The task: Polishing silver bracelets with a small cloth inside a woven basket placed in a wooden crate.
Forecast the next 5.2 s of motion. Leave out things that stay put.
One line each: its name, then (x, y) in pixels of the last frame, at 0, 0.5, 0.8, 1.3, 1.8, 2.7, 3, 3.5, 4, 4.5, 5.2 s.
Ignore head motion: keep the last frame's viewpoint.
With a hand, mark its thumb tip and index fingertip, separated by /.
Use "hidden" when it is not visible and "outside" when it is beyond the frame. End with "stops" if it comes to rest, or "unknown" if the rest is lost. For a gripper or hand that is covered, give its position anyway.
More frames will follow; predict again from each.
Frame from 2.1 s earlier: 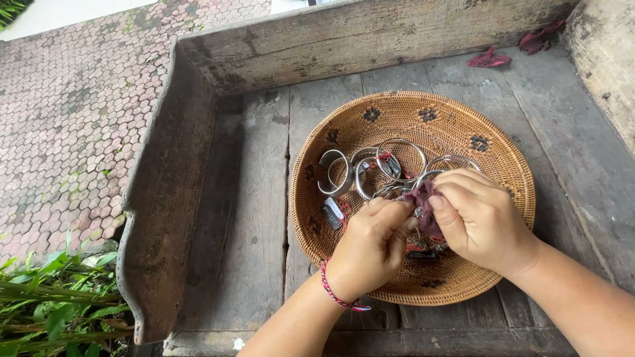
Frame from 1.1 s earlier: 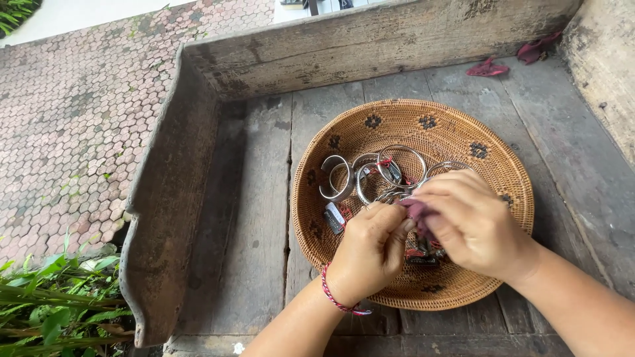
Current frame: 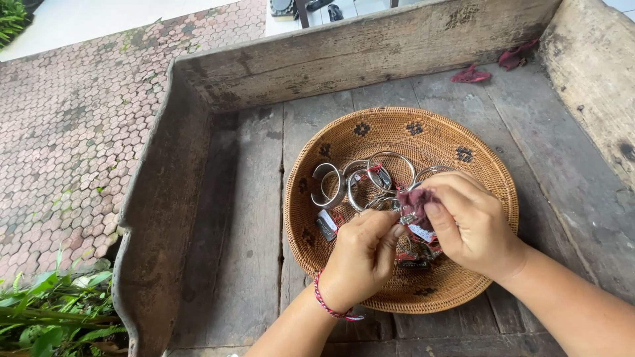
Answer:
maroon polishing cloth: (416, 204) (412, 214) (423, 200) (428, 204) (419, 215) (405, 215) (404, 215) (404, 217) (436, 200) (398, 206) (398, 206)
braided silver bracelet with tag: (407, 219) (404, 219) (410, 218) (411, 219) (408, 222) (406, 224) (407, 235) (406, 226) (401, 211) (402, 226) (405, 229)
left hand: (399, 228)/(399, 231) (400, 227)/(390, 241) (404, 229)/(398, 236) (404, 231)/(406, 230) (403, 233)/(397, 240) (404, 230)/(405, 226) (394, 224)/(389, 240) (403, 229)/(395, 241) (393, 220)/(385, 236) stops
right hand: (431, 203)/(420, 196) (419, 214)/(410, 201) (437, 194)/(434, 186) (444, 195)/(433, 194) (434, 205)/(421, 202) (417, 214)/(414, 207) (411, 228)/(408, 209) (411, 219)/(409, 213) (455, 193)/(452, 182) (411, 210)/(406, 202) (413, 223)/(405, 202)

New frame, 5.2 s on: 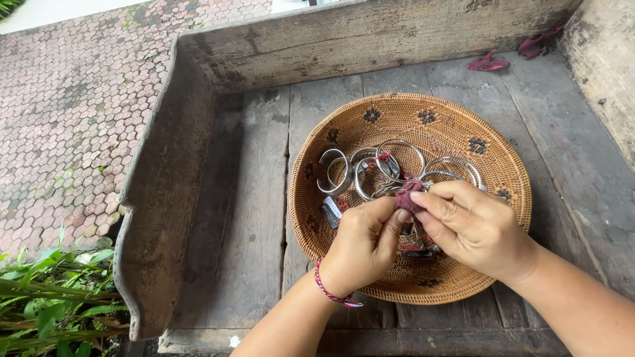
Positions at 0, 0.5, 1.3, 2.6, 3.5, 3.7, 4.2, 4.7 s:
maroon polishing cloth: (409, 196) (416, 207) (443, 191) (417, 205) (418, 206) (426, 196) (423, 204) (423, 204)
braided silver bracelet with tag: (415, 220) (413, 213) (410, 207) (418, 227) stops
left hand: (405, 213)/(392, 232) (409, 221)/(391, 236) (385, 202)/(395, 221) (414, 221)/(402, 234) (404, 217)/(398, 229) (402, 213)/(397, 229) (399, 211)/(398, 228) (396, 211)/(395, 227)
right hand: (423, 215)/(416, 192) (428, 209)/(419, 196) (445, 190)/(441, 177) (427, 205)/(423, 201) (422, 211)/(416, 202) (434, 196)/(425, 199) (427, 207)/(421, 205) (423, 212)/(421, 201)

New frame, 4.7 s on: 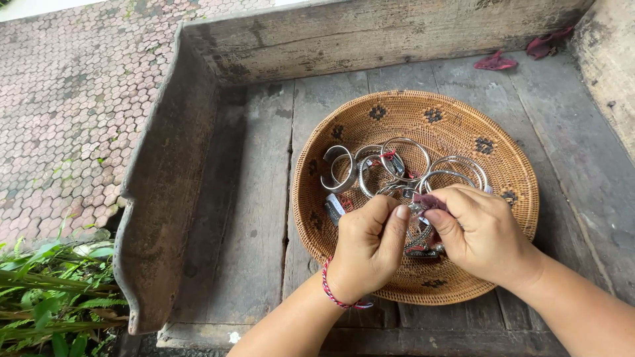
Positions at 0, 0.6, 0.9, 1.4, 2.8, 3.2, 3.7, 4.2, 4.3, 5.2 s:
left hand: (403, 211)/(401, 226) (404, 206)/(386, 232) (411, 214)/(400, 234) (419, 221)/(396, 242) (412, 212)/(401, 232) (418, 219)/(399, 239) (406, 206)/(411, 225) (400, 202)/(392, 230) (396, 198)/(397, 226) (409, 215)/(410, 226)
right hand: (429, 212)/(427, 201) (426, 213)/(413, 184) (431, 210)/(428, 200) (433, 213)/(431, 207) (441, 201)/(422, 187) (441, 196)/(433, 206) (432, 201)/(439, 214) (428, 207)/(427, 210) (432, 203)/(425, 205) (446, 215)/(420, 194)

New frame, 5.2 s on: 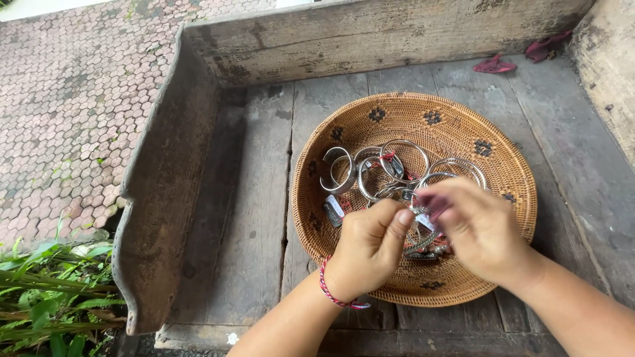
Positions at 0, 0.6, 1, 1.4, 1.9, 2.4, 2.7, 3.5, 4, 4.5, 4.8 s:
maroon polishing cloth: (435, 206) (421, 213) (445, 205) (444, 201) (450, 205) (440, 215) (425, 213) (423, 214) (442, 209) (428, 218) (446, 205)
braided silver bracelet with tag: (422, 230) (423, 232) (428, 219) (428, 222) (428, 223) (426, 222) (422, 222) (423, 229) (425, 222) (409, 205) (423, 209)
left hand: (408, 216)/(409, 227) (418, 232)/(406, 237) (419, 237)/(407, 242) (418, 237)/(409, 243) (414, 235)/(403, 244) (418, 232)/(406, 241) (420, 239)/(407, 248) (415, 233)/(400, 244) (415, 225)/(420, 239) (422, 232)/(412, 245) (426, 241)/(428, 239)
right hand: (445, 216)/(419, 195) (425, 220)/(419, 205) (446, 203)/(431, 203) (450, 195)/(441, 199) (458, 196)/(438, 193) (451, 210)/(433, 204) (432, 215)/(435, 228) (425, 224)/(416, 207) (449, 214)/(435, 207) (429, 224)/(420, 203) (451, 196)/(438, 190)

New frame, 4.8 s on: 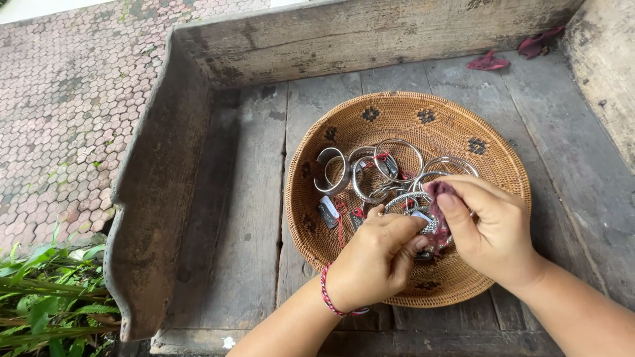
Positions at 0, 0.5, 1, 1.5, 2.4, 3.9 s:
maroon polishing cloth: (440, 203) (440, 215) (452, 192) (426, 226) (427, 220) (442, 197)
braided silver bracelet with tag: (417, 208) (414, 201) (423, 205) (414, 221) (411, 211) (418, 211)
left hand: (421, 240)/(422, 238) (417, 236)/(424, 225) (422, 240)/(430, 228) (416, 231)/(401, 250) (411, 231)/(394, 249) (406, 230)/(389, 251)
right hand: (444, 195)/(432, 188) (449, 221)/(432, 199) (456, 189)/(434, 183) (429, 230)/(420, 208) (431, 226)/(422, 210) (448, 188)/(432, 180)

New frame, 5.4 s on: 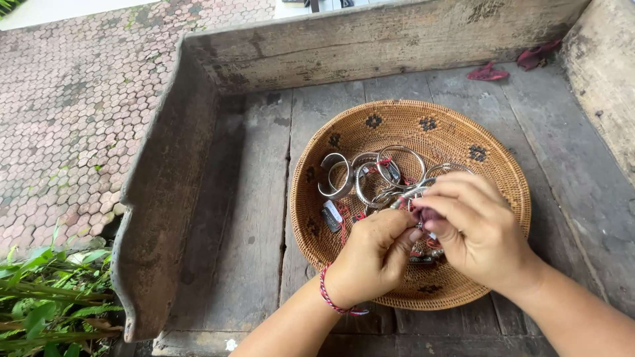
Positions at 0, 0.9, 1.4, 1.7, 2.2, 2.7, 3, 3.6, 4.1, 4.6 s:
maroon polishing cloth: (426, 215) (437, 200) (438, 198) (431, 202) (441, 196) (452, 190) (447, 210) (457, 191) (427, 223) (430, 213)
braided silver bracelet with tag: (415, 202) (416, 203) (419, 206) (415, 205) (421, 209) (428, 207) (428, 220) (436, 212) (415, 210) (412, 205)
left hand: (418, 232)/(404, 247) (419, 239)/(425, 236) (417, 234)/(419, 236) (417, 234)/(413, 242) (416, 235)/(421, 236) (416, 232)/(420, 233) (426, 241)/(413, 255) (425, 237)/(405, 253) (423, 236)/(412, 249) (424, 238)/(405, 252)
right hand: (430, 223)/(418, 202) (443, 199)/(435, 189) (443, 199)/(438, 191) (435, 206)/(430, 192) (447, 193)/(441, 188) (454, 199)/(429, 186) (450, 218)/(438, 203) (462, 181)/(448, 170) (428, 229)/(414, 213) (433, 221)/(421, 199)

